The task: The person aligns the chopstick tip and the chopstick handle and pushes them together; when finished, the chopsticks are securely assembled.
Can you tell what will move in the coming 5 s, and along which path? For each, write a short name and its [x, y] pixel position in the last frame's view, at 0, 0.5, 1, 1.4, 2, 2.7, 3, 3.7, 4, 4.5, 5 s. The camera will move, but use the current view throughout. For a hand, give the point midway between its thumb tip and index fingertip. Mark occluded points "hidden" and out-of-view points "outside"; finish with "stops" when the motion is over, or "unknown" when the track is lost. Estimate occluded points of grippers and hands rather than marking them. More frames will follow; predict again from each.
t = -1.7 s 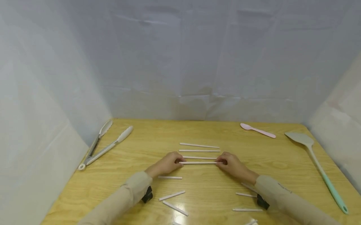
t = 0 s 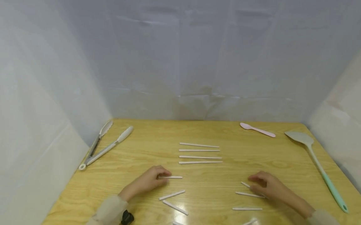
white chopstick handle: [170, 178] [171, 177] [171, 177] [183, 172] [194, 170] [194, 170] [194, 168] [193, 169] [194, 169] [193, 165] [190, 165]
white chopstick tip: [250, 187] [251, 187] [250, 186] [231, 176] [216, 172] [214, 170] [214, 169] [214, 169] [212, 170] [215, 164] [217, 165]
left hand: [166, 176] [166, 175] [166, 175] [177, 170] [187, 169] [187, 168] [189, 167] [191, 168] [190, 169] [191, 164] [185, 164]
right hand: [242, 181] [243, 184] [242, 183] [223, 173] [209, 171] [210, 170] [210, 168] [209, 169] [207, 170] [210, 163] [217, 165]

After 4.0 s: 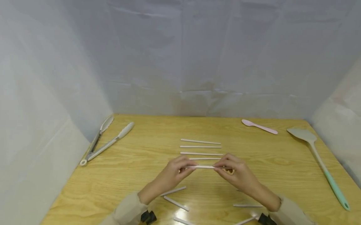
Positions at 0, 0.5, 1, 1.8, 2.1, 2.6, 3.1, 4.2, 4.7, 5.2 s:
white chopstick handle: [174, 191] [174, 191] [174, 191] [174, 191] [174, 191] [174, 191] [174, 191] [175, 190] [181, 180] [193, 177]
white chopstick tip: [249, 193] [249, 193] [249, 193] [249, 193] [249, 193] [249, 193] [249, 193] [249, 194] [237, 185] [218, 181]
left hand: [191, 166] [192, 161] [186, 161] [183, 166] [183, 166] [182, 164] [173, 175] [173, 187] [178, 178] [189, 176]
right hand: [208, 167] [211, 160] [218, 162] [213, 168] [213, 168] [214, 166] [229, 174] [240, 190] [230, 182] [212, 177]

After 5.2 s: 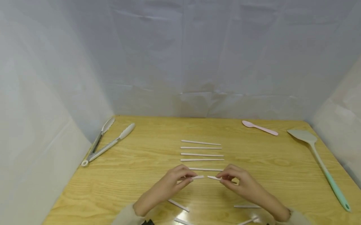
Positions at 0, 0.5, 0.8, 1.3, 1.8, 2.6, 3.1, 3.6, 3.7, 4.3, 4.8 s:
white chopstick handle: [193, 178] [196, 178] [195, 179] [194, 177] [197, 177] [197, 176] [191, 169] [190, 175] stops
white chopstick tip: [219, 179] [218, 180] [218, 179] [219, 176] [217, 177] [215, 176] [218, 170] [216, 175] stops
left hand: [190, 176] [192, 177] [192, 177] [193, 176] [193, 177] [193, 175] [186, 169] [184, 174] stops
right hand: [213, 177] [212, 178] [212, 178] [211, 175] [212, 177] [210, 175] [217, 169] [214, 174] stops

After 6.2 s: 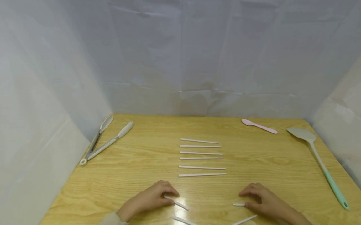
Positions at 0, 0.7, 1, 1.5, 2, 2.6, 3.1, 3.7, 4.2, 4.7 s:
white chopstick handle: [177, 203] [177, 201] [186, 189] [197, 180] [198, 180] [197, 179] [196, 179] [196, 181] [194, 181] [189, 178]
white chopstick tip: [244, 204] [244, 204] [236, 190] [224, 182] [224, 182] [222, 181] [222, 181] [220, 183] [219, 182] [217, 180]
left hand: [173, 196] [172, 197] [180, 187] [191, 179] [191, 179] [191, 177] [193, 178] [194, 180] [192, 180] [181, 177]
right hand: [236, 197] [236, 201] [229, 188] [218, 181] [219, 181] [218, 178] [215, 180] [215, 183] [212, 181] [218, 180]

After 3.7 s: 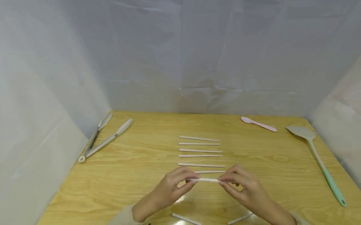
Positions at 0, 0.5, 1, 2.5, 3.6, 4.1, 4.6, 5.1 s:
white chopstick handle: [195, 179] [194, 179] [188, 176] [190, 186] stops
white chopstick tip: [219, 181] [218, 180] [217, 178] [215, 187] stops
white chopstick handle: [187, 219] [187, 219] [187, 219] [187, 219] [184, 219] [184, 219] [190, 212] [197, 184]
white chopstick tip: [241, 219] [241, 219] [241, 219] [241, 219] [244, 217] [242, 217] [237, 208] [225, 186]
left hand: [193, 178] [191, 178] [181, 175] [179, 181] [178, 212] [178, 215] [181, 206] [186, 182]
right hand: [214, 181] [211, 179] [217, 178] [214, 185] [232, 211] [233, 213] [230, 204] [219, 185]

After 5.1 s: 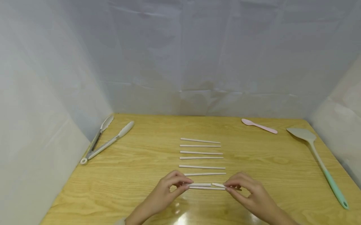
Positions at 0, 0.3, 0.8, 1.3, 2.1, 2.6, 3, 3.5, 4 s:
white chopstick handle: [197, 184] [197, 184] [196, 183] [196, 182] [198, 174] [199, 175] [194, 188] [192, 202] [192, 201]
white chopstick tip: [224, 186] [224, 186] [224, 184] [222, 182] [220, 176] [220, 175] [220, 187] [216, 200] [216, 199]
left hand: [186, 183] [186, 182] [185, 181] [187, 181] [194, 173] [195, 174] [188, 186] [185, 201] [185, 200]
right hand: [219, 187] [219, 186] [221, 185] [218, 182] [216, 176] [215, 175] [216, 186] [213, 197] [214, 196]

